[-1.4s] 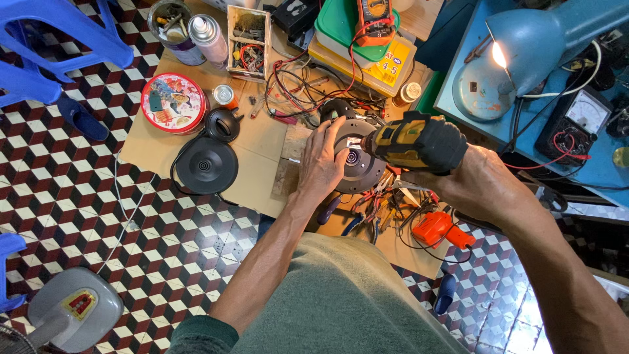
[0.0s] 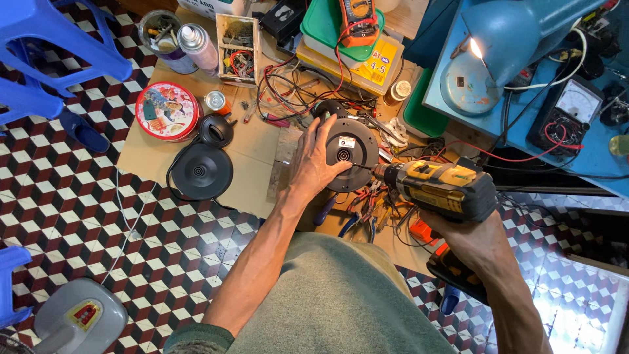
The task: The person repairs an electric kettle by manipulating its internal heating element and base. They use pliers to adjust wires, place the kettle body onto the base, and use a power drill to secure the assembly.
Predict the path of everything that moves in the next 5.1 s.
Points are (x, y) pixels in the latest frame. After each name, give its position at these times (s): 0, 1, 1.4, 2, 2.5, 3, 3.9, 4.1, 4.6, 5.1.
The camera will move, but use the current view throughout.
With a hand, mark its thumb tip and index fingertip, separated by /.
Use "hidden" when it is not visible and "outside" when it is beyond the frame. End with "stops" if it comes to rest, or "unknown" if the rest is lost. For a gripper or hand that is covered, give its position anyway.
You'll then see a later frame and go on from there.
yellow and black cordless drill: (442, 189) (438, 187) (424, 181) (424, 177) (421, 174) (413, 191) (423, 185) (416, 185) (411, 182) (400, 189)
left hand: (348, 167)/(332, 115) (348, 167)/(331, 115) (348, 167)/(331, 115) (343, 177)/(332, 115) (344, 179)/(331, 115) (336, 171)/(313, 127) (339, 162)/(314, 134) (337, 160)/(316, 135) stops
right hand: (422, 214)/(431, 189) (423, 213)/(425, 188) (415, 208)/(410, 186) (408, 205)/(408, 179) (409, 204)/(415, 184) (414, 211)/(409, 180) (403, 213)/(409, 185) (396, 214)/(404, 188) (394, 211)/(399, 186) (398, 214)/(412, 203)

